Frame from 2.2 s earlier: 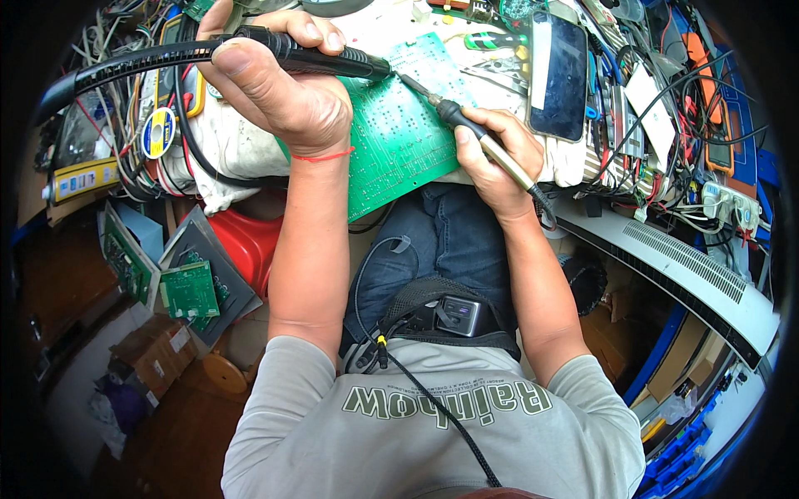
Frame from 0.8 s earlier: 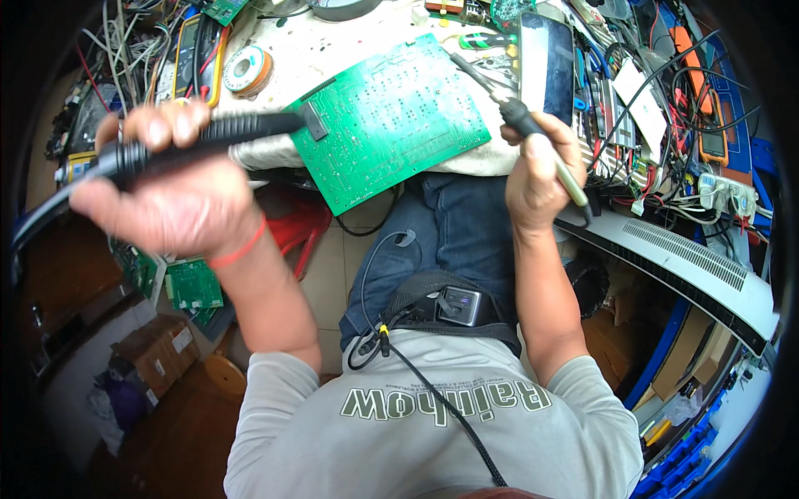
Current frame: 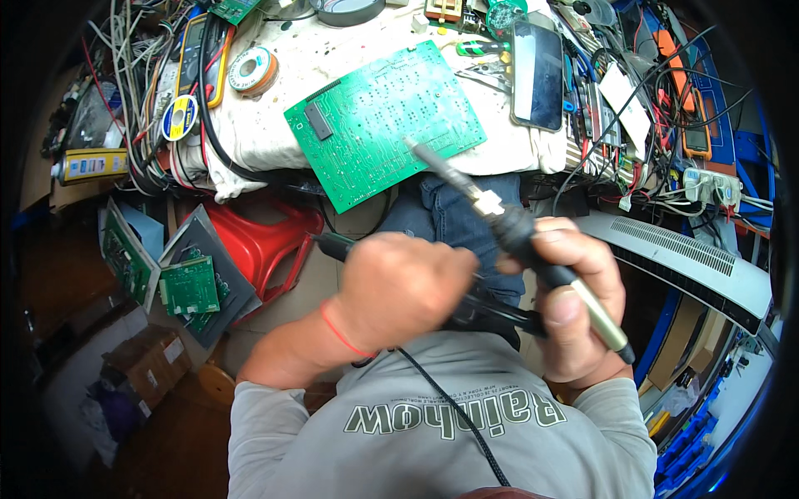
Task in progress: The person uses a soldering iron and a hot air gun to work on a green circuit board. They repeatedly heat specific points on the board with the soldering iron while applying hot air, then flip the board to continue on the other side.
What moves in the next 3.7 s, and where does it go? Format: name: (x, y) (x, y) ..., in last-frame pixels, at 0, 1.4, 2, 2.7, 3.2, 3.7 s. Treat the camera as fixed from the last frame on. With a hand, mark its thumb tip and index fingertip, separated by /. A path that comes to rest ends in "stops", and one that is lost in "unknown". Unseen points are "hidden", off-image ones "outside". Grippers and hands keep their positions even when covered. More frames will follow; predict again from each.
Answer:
soldering iron: (531, 249) (466, 119) stops
black desoldering pump: (456, 297) (260, 54) (268, 55) (268, 57) (269, 58) (236, 76)
left hand: (460, 272)/(449, 278) (204, 59)/(256, 26) (227, 50)/(272, 28) (220, 54)/(267, 29) (217, 56)/(265, 29) (171, 85)/(228, 47)
right hand: (529, 304)/(512, 230) (451, 121)/(456, 100) stops

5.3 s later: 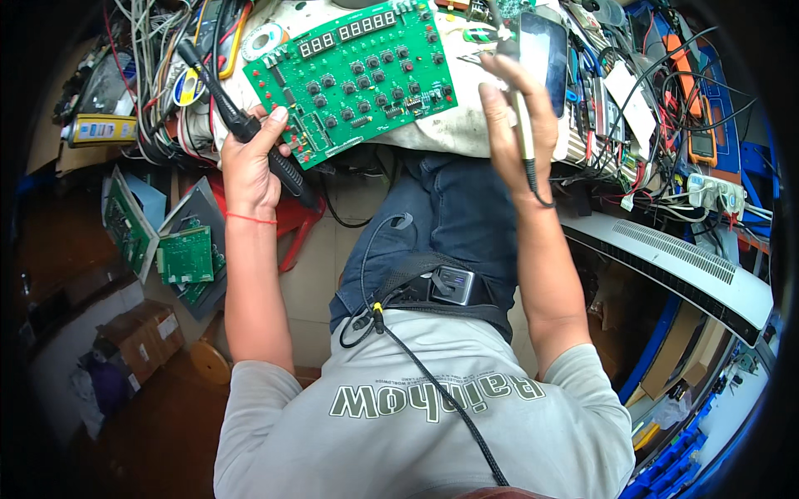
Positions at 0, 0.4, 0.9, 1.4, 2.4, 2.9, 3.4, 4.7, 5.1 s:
soldering iron: (517, 87) (487, 121) (484, 132) (497, 131) (511, 150) (541, 78) (543, 34) (482, 103) (438, 110)
black desoldering pump: (246, 130) (262, 133) (262, 144) (264, 144) (269, 191) (251, 139) (261, 161) (290, 176) (307, 183)
green circuit board with buttons and digit display: (353, 79) (362, 92) (362, 94) (365, 94) (385, 140) (412, 117) (392, 122) (364, 91) (366, 97)
left hand: (279, 110)/(267, 107) (288, 115)/(289, 111) (290, 123)/(283, 115) (292, 123)/(288, 115) (302, 215)/(317, 171) (273, 134)/(291, 109) (286, 160)/(289, 142) (315, 168)/(316, 151) (334, 174)/(335, 159)
right hand: (482, 85)/(496, 56) (462, 126)/(468, 99) (460, 133)/(465, 108) (479, 133)/(489, 100) (466, 173)/(503, 125) (510, 127)/(524, 59) (513, 58)/(508, 11) (474, 114)/(480, 70) (426, 120)/(428, 87)

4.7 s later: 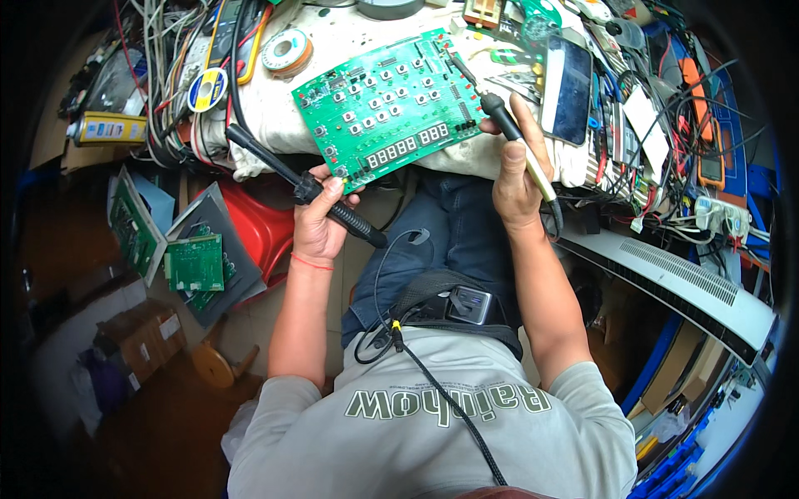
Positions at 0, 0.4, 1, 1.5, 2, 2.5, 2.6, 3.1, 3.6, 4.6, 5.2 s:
soldering iron: (511, 130) (467, 134) (420, 142) (421, 152) (434, 164) (433, 152) (430, 150) stops
black desoldering pump: (308, 190) (325, 197) (305, 180) (310, 184) (335, 190) (325, 188) (317, 186) (308, 170) (308, 170) (310, 171) (301, 183)
left hand: (334, 182)/(335, 165) (353, 190)/(354, 173) (329, 169)/(331, 153) (345, 174)/(341, 152) (371, 175)/(365, 155) (352, 169)/(350, 155) (342, 166)/(341, 154) (333, 150)/(331, 142) (334, 150)/(332, 142) (335, 151)/(334, 147) (325, 162)/(322, 157)
right hand: (504, 141)/(509, 95) (455, 144)/(457, 110) (404, 147)/(410, 122) (405, 156)/(411, 131) (414, 167)/(423, 144) (417, 156)/(421, 135) (415, 155)/(419, 134) (413, 156)/(414, 135) unknown

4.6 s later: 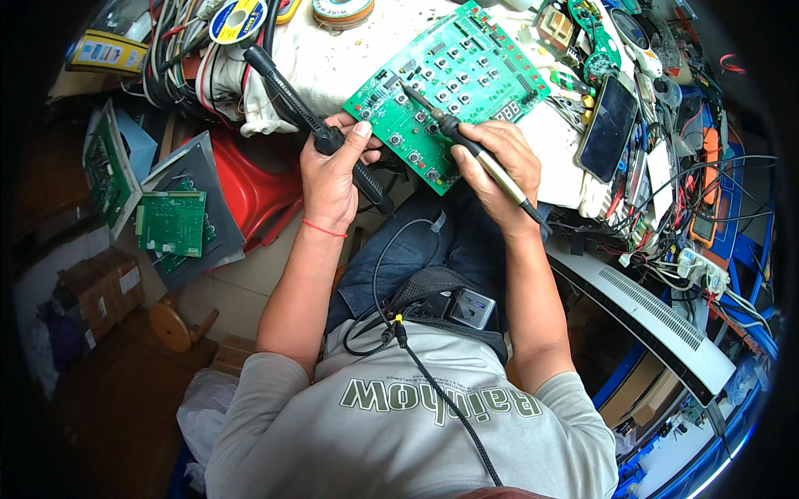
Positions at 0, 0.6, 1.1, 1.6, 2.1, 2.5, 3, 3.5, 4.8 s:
soldering iron: (472, 147) (473, 146) (476, 148) (475, 146) (497, 144) (515, 138) (516, 141) (526, 135) (531, 136)
black desoldering pump: (330, 140) (316, 151) (231, 163) (213, 156) (207, 136) (177, 144) (157, 110) (189, 151) (287, 197)
left hand: (364, 124)/(360, 119) (350, 133)/(344, 127) (264, 132)/(255, 124) (240, 123)/(229, 119) (228, 112)/(219, 111) (194, 115)/(188, 120) (170, 86)/(166, 93) (200, 126)/(197, 130) (299, 174)/(293, 172)
right hand: (455, 151)/(463, 128) (456, 149)/(466, 127) (461, 148)/(469, 125) (458, 149)/(466, 125) (479, 142)/(487, 120) (502, 140)/(510, 118) (502, 143)/(510, 121) (519, 135)/(519, 112) (528, 130)/(524, 107)

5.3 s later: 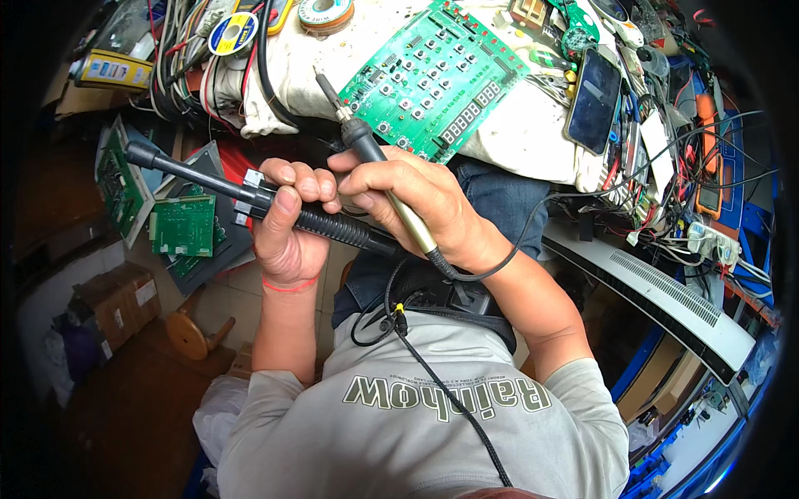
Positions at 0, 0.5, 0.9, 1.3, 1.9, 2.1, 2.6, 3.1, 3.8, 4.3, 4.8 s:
soldering iron: (381, 181) (554, 149) (612, 141) (540, 162) (483, 135) (491, 121) (461, 130) (453, 131) stops
black desoldering pump: (262, 200) (200, 185) (228, 178) (255, 213) (315, 151) (295, 119) (328, 102) (341, 99) (353, 95) (355, 92) (357, 90)
thin strand of solder wire: (332, 183) (361, 142) (362, 141) (376, 135) (399, 126) (361, 90) (372, 85) (374, 83) hidden hidden hidden
left hand: (283, 195)/(284, 177) (205, 161)/(215, 156) (244, 154)/(248, 154) (277, 187)/(273, 180) (368, 142)/(355, 140) (339, 104)/(324, 109) (354, 94)/(333, 95) (361, 93)/(339, 91) (365, 97)/(345, 84) (365, 97)/(347, 83) (367, 86)/(346, 83)
right hand: (357, 200)/(352, 184) (522, 153)/(526, 151) (576, 140)/(593, 139) (498, 166)/(505, 167) (448, 144)/(451, 131) (482, 132)/(478, 89) (446, 135)/(450, 111) (439, 138)/(440, 111) stops

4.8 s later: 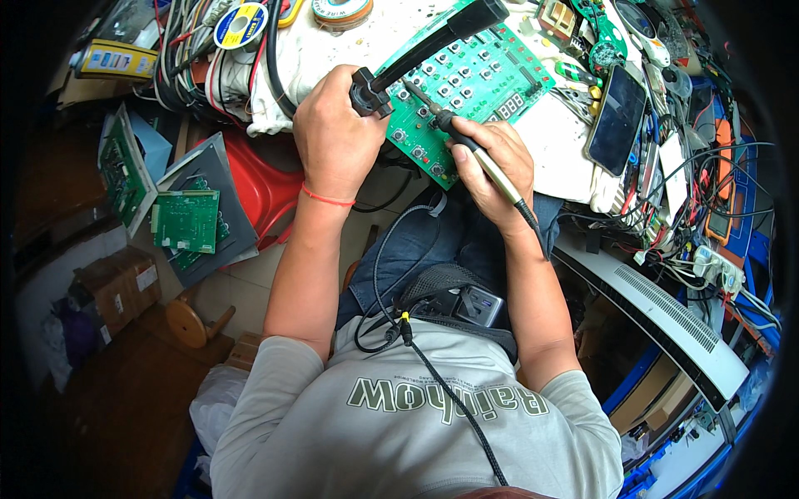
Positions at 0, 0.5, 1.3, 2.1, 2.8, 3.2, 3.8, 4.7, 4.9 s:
black desoldering pump: (372, 91) (375, 89) (368, 91) (375, 87) (368, 86) (368, 86) (370, 87) (364, 90) (325, 108)
thin strand of solder wire: hidden hidden (396, 85) hidden hidden hidden hidden hidden (376, 91)
left hand: (383, 88)/(361, 83) (388, 86)/(366, 81) (382, 87)/(359, 83) (388, 84)/(366, 81) (384, 84)/(360, 83) (383, 84)/(359, 83) (386, 84)/(361, 82) (382, 89)/(358, 81) (354, 98)/(334, 99)

